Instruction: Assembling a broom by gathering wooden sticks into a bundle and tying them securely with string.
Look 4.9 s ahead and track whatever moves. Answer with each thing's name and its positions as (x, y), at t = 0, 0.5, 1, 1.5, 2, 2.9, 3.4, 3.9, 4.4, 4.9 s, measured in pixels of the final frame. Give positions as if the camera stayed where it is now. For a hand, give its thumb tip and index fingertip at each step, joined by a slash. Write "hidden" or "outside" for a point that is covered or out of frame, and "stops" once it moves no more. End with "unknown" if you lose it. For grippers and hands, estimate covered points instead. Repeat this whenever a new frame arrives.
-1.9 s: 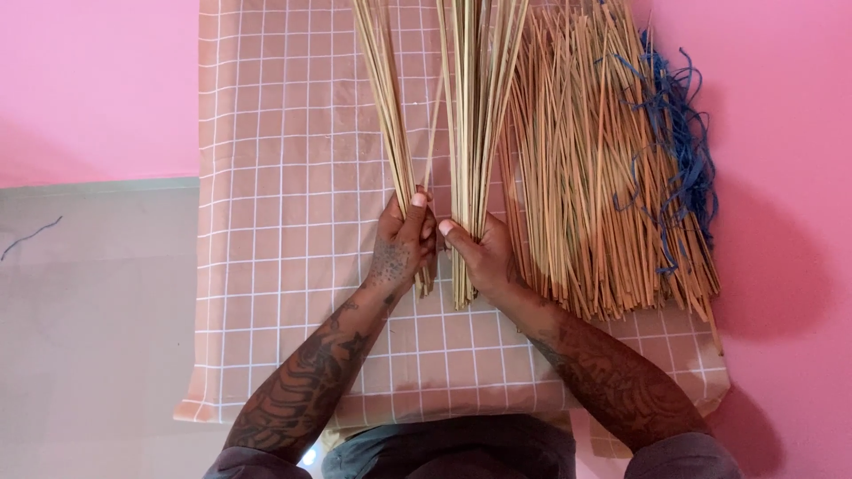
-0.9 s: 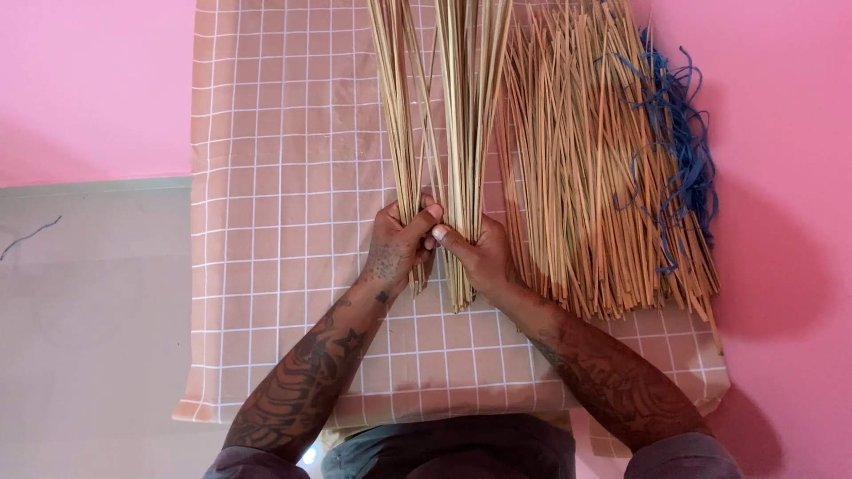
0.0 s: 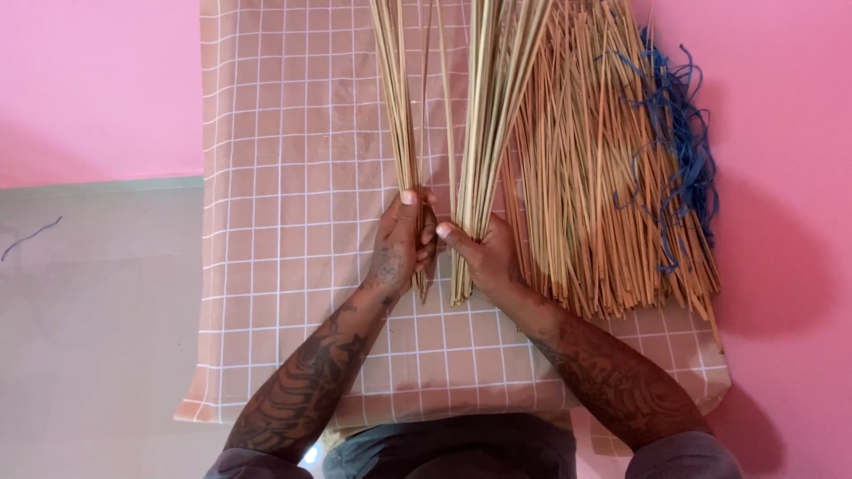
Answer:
bundle of thin wooden sticks: (402, 140) (394, 140) (395, 140) (389, 140) (397, 140) (394, 141) (397, 142) (380, 143) (318, 134) (380, 134)
bundle of pale wooden sticks: (485, 140) (471, 140) (469, 140) (473, 140) (455, 140) (464, 141) (468, 142) (488, 143) stops
left hand: (405, 187)/(432, 198) (442, 206)/(438, 206) (431, 198)/(436, 205) (413, 193)/(429, 194) (441, 207)/(436, 207) (434, 197)/(435, 201) (437, 203)/(438, 201) (416, 193)/(429, 196) (429, 224)/(418, 220) (425, 213)/(418, 216)
right hand: (436, 225)/(450, 235) (430, 231)/(435, 223) (439, 229)/(446, 236) (437, 222)/(446, 234) (429, 228)/(440, 240) (431, 226)/(435, 224) (433, 231)/(444, 224) (424, 223)/(435, 232) (448, 223)/(455, 236) (447, 221)/(454, 234)

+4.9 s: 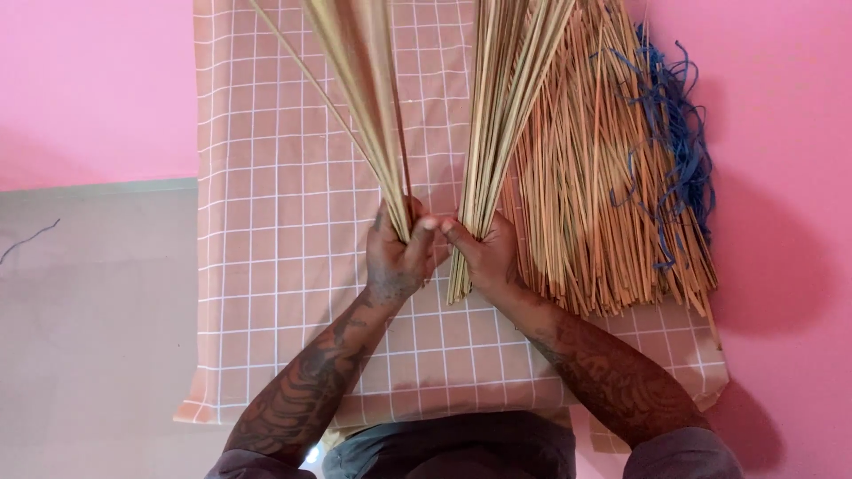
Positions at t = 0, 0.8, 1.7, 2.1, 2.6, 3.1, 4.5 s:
bundle of pale wooden sticks: (493, 140) (456, 141) (468, 142) (461, 141) stops
left hand: (424, 212)/(416, 216) (440, 208)/(438, 208) (409, 190)/(420, 195) (419, 194)/(422, 201) (439, 204)/(435, 205) (429, 198)/(433, 208) (435, 203)/(433, 210)
right hand: (446, 221)/(453, 233) (421, 234)/(423, 224) (430, 220)/(438, 234) (435, 227)/(445, 236) (431, 226)/(439, 231) stops

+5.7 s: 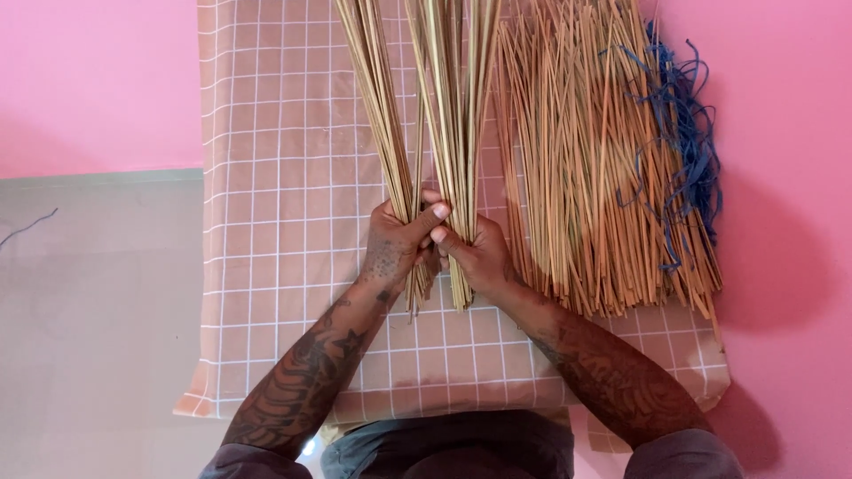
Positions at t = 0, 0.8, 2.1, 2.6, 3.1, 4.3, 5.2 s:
bundle of pale wooden sticks: (457, 140) (464, 140) (457, 141) (469, 141) (499, 141) (451, 141) (468, 142)
left hand: (445, 205)/(437, 201) (417, 193)/(431, 200) (441, 204)/(439, 205) (433, 198)/(432, 206) (415, 190)/(420, 197) (438, 203)/(435, 202) (413, 184)/(426, 195)
right hand: (435, 228)/(445, 239) (438, 223)/(446, 237) (435, 217)/(435, 232) (445, 217)/(446, 232) (462, 204)/(459, 221) (433, 218)/(439, 235) (437, 217)/(441, 232)

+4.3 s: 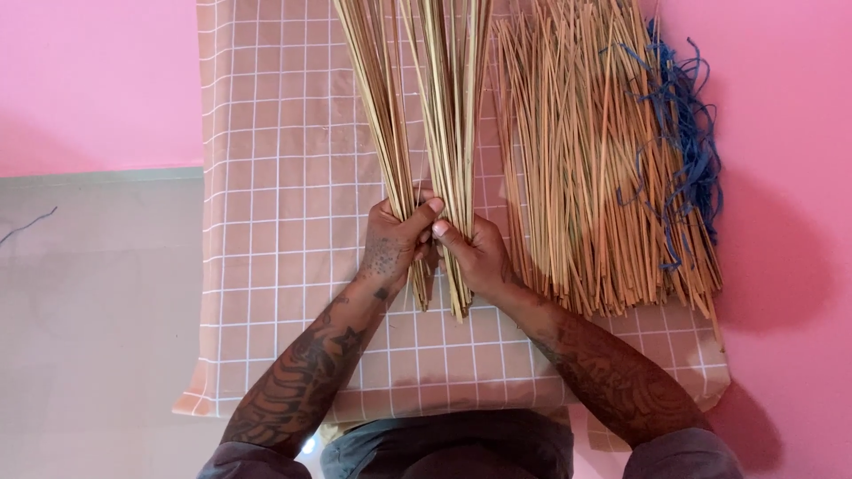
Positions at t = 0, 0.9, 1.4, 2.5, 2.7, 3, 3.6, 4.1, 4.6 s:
bundle of pale wooden sticks: (451, 140) (469, 141) (454, 140) (458, 141) (453, 140) (452, 141) (455, 141) (474, 141) (469, 140)
left hand: (439, 202)/(435, 201) (413, 183)/(426, 194) (437, 194)/(431, 201) (409, 184)/(418, 189) (430, 194)/(430, 191) (444, 205)/(438, 200) (438, 202)/(434, 204) (420, 193)/(422, 200) (409, 182)/(419, 197)

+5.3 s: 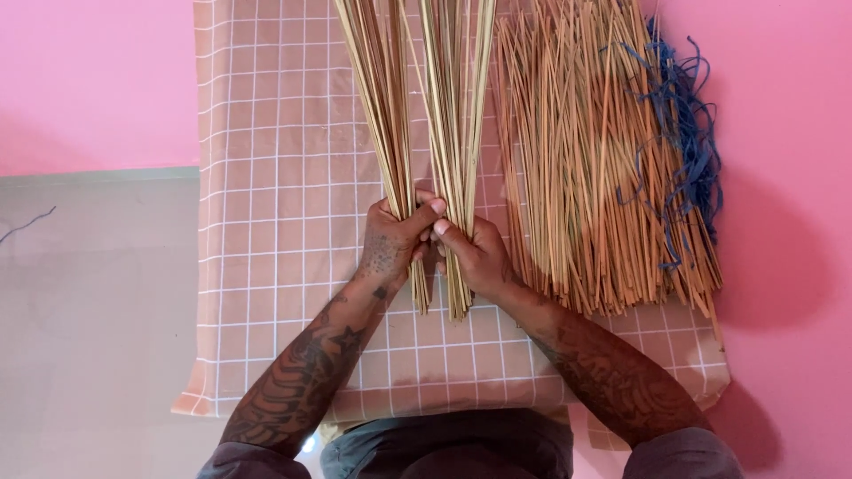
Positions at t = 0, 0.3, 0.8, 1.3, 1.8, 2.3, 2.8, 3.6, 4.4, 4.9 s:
bundle of thin wooden sticks: (391, 140) (392, 140) (382, 139) (350, 140) (392, 139) (386, 139) (369, 136) (377, 127) (380, 124) (392, 126)
bundle of pale wooden sticks: (455, 140) (458, 140) (478, 139) (474, 140) (458, 140) (462, 139) (505, 114) (530, 140) (521, 144) (519, 148)
left hand: (440, 201)/(433, 203) (436, 202)/(431, 204) (415, 188)/(425, 194) (391, 178)/(402, 179) (441, 203)/(434, 198) (436, 195)/(430, 196) (405, 176)/(419, 182) (415, 170)/(426, 177) (418, 172)/(428, 177) (424, 174)/(434, 180)
right hand: (435, 218)/(436, 237) (437, 215)/(436, 230) (453, 211)/(450, 228) (456, 213)/(451, 231) (424, 212)/(432, 234) (436, 216)/(439, 233) (479, 188)/(488, 181) (536, 204)/(544, 147) (499, 191)/(506, 165) (495, 210)/(492, 191)

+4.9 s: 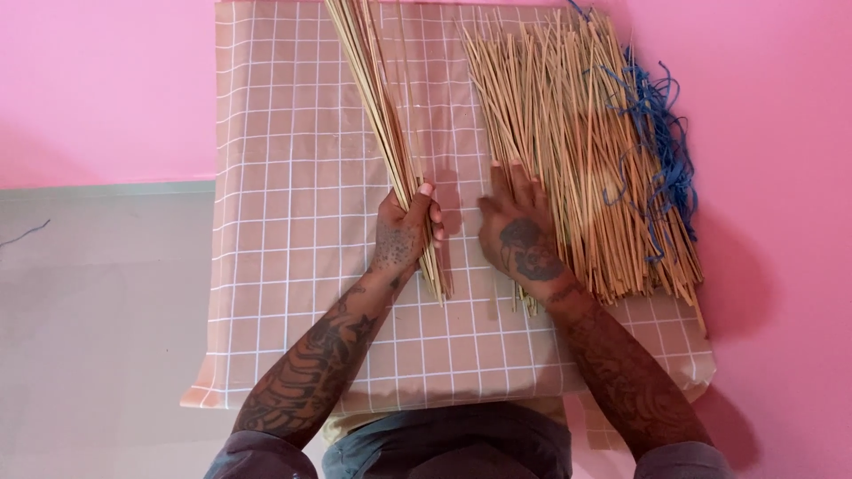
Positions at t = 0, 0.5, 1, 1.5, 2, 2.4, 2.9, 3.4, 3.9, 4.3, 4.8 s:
bundle of thin wooden sticks: (391, 140) (423, 140) (454, 127) (462, 128) (455, 131) (449, 130) (457, 127) (487, 129) (471, 130) (454, 130) (443, 130)
left hand: (421, 184)/(430, 190) (449, 201)/(454, 211) (467, 234)/(464, 234) (469, 234)/(456, 245) (472, 240)/(467, 223) (470, 240)/(468, 226) (462, 245)/(449, 236) (480, 247)/(460, 258) (468, 244)/(466, 243) (461, 242)/(456, 245) (460, 232)/(456, 228)
right hand: (487, 220)/(484, 202) (427, 213)/(455, 117) (401, 148)/(407, 140) (399, 163)/(415, 165) (390, 164)/(402, 156) (396, 160)/(399, 176) (391, 160)/(402, 196) (427, 144)/(439, 182) (402, 167)/(426, 198) (400, 168)/(421, 211) (396, 184)/(419, 228)

